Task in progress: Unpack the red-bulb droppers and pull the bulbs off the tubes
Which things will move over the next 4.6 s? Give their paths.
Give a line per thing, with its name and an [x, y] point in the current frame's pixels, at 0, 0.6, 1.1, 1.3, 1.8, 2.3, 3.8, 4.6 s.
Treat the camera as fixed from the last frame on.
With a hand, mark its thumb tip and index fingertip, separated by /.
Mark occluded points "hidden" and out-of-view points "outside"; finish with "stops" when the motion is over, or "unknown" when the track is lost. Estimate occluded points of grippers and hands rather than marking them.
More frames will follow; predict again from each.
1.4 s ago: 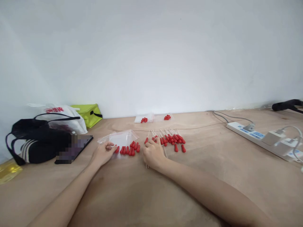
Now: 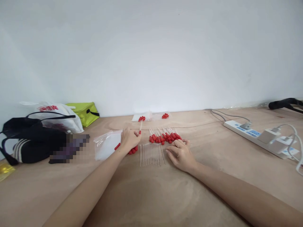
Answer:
red dropper bulb: [140, 132] [149, 155] [149, 164] [149, 165] [138, 158] [113, 141] [117, 148] [117, 148]
clear dropper tube: [141, 125] [159, 154] [158, 163] [157, 163] [161, 157] [169, 148] hidden hidden
red dropper bulb: [151, 139] [151, 139] [151, 139] [151, 139] [151, 139] [151, 139] [143, 142] [148, 157]
clear dropper tube: [150, 132] [150, 132] [150, 132] [150, 132] [150, 132] [150, 132] [146, 136] [158, 156]
left hand: [139, 135]/[138, 139] [146, 157]/[149, 156] [148, 164]/[151, 164] [147, 164]/[150, 164] [134, 159]/[138, 162] [114, 143]/[114, 137] [142, 143]/[139, 148] [150, 160]/[151, 153]
right hand: [169, 150]/[166, 151] [162, 154]/[159, 154] [163, 162]/[162, 163] [163, 162]/[162, 163] [169, 157]/[167, 158] [174, 150]/[170, 152] [162, 149]/[162, 150] [159, 157]/[157, 156]

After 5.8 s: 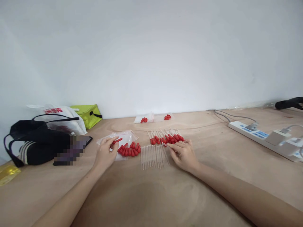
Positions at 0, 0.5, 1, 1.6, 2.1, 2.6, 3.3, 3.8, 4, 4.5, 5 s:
red dropper bulb: [117, 141] [123, 147] [121, 148] [122, 148] [122, 148] [122, 148] hidden hidden hidden hidden hidden
clear dropper tube: [167, 146] [162, 155] [163, 157] hidden hidden hidden hidden hidden hidden hidden hidden
red dropper bulb: [152, 141] [152, 141] [152, 141] [152, 140] [150, 158] [154, 162] [133, 146] [124, 146] [123, 147] hidden hidden
clear dropper tube: [150, 134] [150, 134] [150, 134] [155, 146] [160, 158] [162, 162] [172, 150] [168, 154] [165, 156] [166, 157] hidden
left hand: [118, 142]/[120, 138] [126, 147]/[123, 144] [127, 145]/[125, 144] [157, 141]/[151, 142] [148, 159]/[146, 159] [155, 162]/[153, 164] [129, 150]/[133, 147] [125, 146]/[123, 142] [129, 148]/[126, 144] [142, 143]/[142, 144] [158, 135]/[157, 133]
right hand: [172, 148]/[166, 147] [160, 156]/[165, 156] [162, 154]/[163, 153] [170, 148]/[168, 149] [163, 159]/[159, 147] [164, 162]/[162, 164] [180, 152]/[176, 152] [173, 150]/[172, 152] [168, 155]/[168, 153] [170, 151]/[169, 152] [173, 148]/[172, 150]

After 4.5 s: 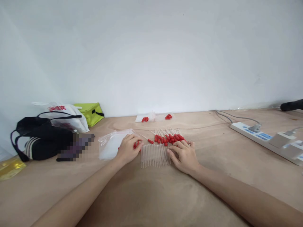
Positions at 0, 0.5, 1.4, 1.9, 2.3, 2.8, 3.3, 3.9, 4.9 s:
red dropper bulb: [156, 138] [158, 134] [153, 158] [154, 164] [122, 140] [123, 143] [122, 146] hidden hidden
clear dropper tube: [155, 132] [157, 129] [161, 158] [162, 164] [175, 146] [168, 155] [167, 157] hidden hidden
red dropper bulb: [151, 141] [151, 141] [151, 141] [151, 141] [151, 141] [151, 141] [151, 141] [152, 141] [149, 157]
clear dropper tube: [143, 137] [143, 137] [143, 137] [143, 137] [143, 137] [143, 137] [143, 137] hidden [157, 156]
left hand: [143, 142]/[143, 142] [159, 134]/[157, 132] [154, 160]/[156, 156] [150, 163]/[152, 165] [122, 142]/[125, 137] [125, 143]/[122, 143] [118, 141]/[118, 144] [152, 137]/[145, 144] [150, 158]/[149, 158]
right hand: [170, 150]/[169, 151] [173, 147]/[172, 150] [165, 159]/[162, 158] [171, 162]/[168, 163] [179, 148]/[175, 148] [169, 155]/[170, 152] [170, 154]/[169, 150] [175, 149]/[172, 150] [159, 157]/[156, 153]

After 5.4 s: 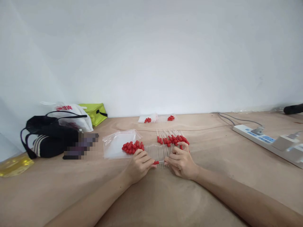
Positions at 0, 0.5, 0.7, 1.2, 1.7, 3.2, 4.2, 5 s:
red dropper bulb: [156, 163] [152, 162] [137, 146] [123, 139] [129, 145] hidden hidden hidden
clear dropper tube: [163, 162] [166, 162] [179, 150] [174, 152] [171, 155] hidden hidden hidden
red dropper bulb: hidden hidden hidden [161, 141] [161, 141] [154, 155] [159, 162] [152, 160]
clear dropper tube: hidden hidden hidden [160, 134] [160, 134] [165, 154] [166, 162] [170, 160]
left hand: [157, 165]/[152, 165] [150, 162]/[149, 164] [135, 148]/[139, 146] [124, 140]/[122, 137] [136, 145]/[133, 144] [153, 156]/[152, 157] [157, 161]/[158, 164] [147, 161]/[148, 164]
right hand: [167, 162]/[165, 162] [174, 161]/[173, 162] [183, 150]/[179, 149] [178, 148]/[175, 149] [169, 160]/[171, 151] [169, 160]/[166, 148] [172, 161]/[170, 162] [181, 160]/[178, 161]

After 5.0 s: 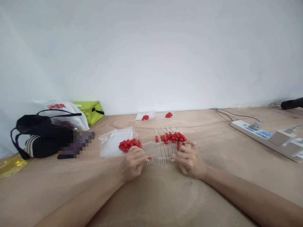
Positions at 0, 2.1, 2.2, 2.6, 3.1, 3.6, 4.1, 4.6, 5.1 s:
clear dropper tube: [167, 158] [174, 153] [174, 153] hidden hidden hidden hidden hidden hidden
red dropper bulb: [157, 139] [156, 137] [155, 139] [150, 153] [155, 157] [137, 150] [127, 143] [130, 145] hidden
clear dropper tube: [156, 132] [156, 131] [157, 133] [162, 149] [162, 157] [176, 149] [164, 151] [165, 155] hidden
left hand: [143, 159]/[145, 162] [159, 137]/[155, 141] unknown
right hand: [178, 157]/[175, 159] [179, 147]/[177, 148] [179, 147]/[177, 147] [167, 155]/[165, 144] [164, 157]/[164, 157] [180, 149]/[177, 150] [166, 146]/[164, 146] [158, 160]/[161, 152] [178, 143]/[177, 146]

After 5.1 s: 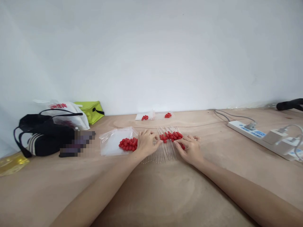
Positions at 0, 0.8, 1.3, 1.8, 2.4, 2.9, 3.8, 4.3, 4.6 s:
red dropper bulb: [161, 137] [150, 145] [151, 155] [142, 156] [124, 135] [125, 135] [136, 136] stops
clear dropper tube: hidden [161, 137] [160, 154] [167, 154] [167, 147] [166, 151] hidden hidden hidden
red-bulb dropper: hidden [157, 135] [157, 135] [157, 135] [157, 135] [157, 135] [157, 136] [147, 148] [153, 154]
left hand: [160, 141]/[157, 141] [148, 147]/[147, 146] [153, 158]/[154, 152] [142, 156]/[143, 157] [124, 136]/[124, 132] [131, 134]/[129, 135] [158, 135]/[155, 136] [146, 149]/[144, 149] [152, 155]/[150, 154]
right hand: [176, 142]/[175, 145] [169, 147]/[168, 135] [164, 154]/[162, 155] [172, 154]/[170, 155] [171, 148]/[168, 148] [162, 152]/[166, 149] [161, 163]/[163, 145] [165, 152]/[166, 138] [158, 155]/[156, 150]

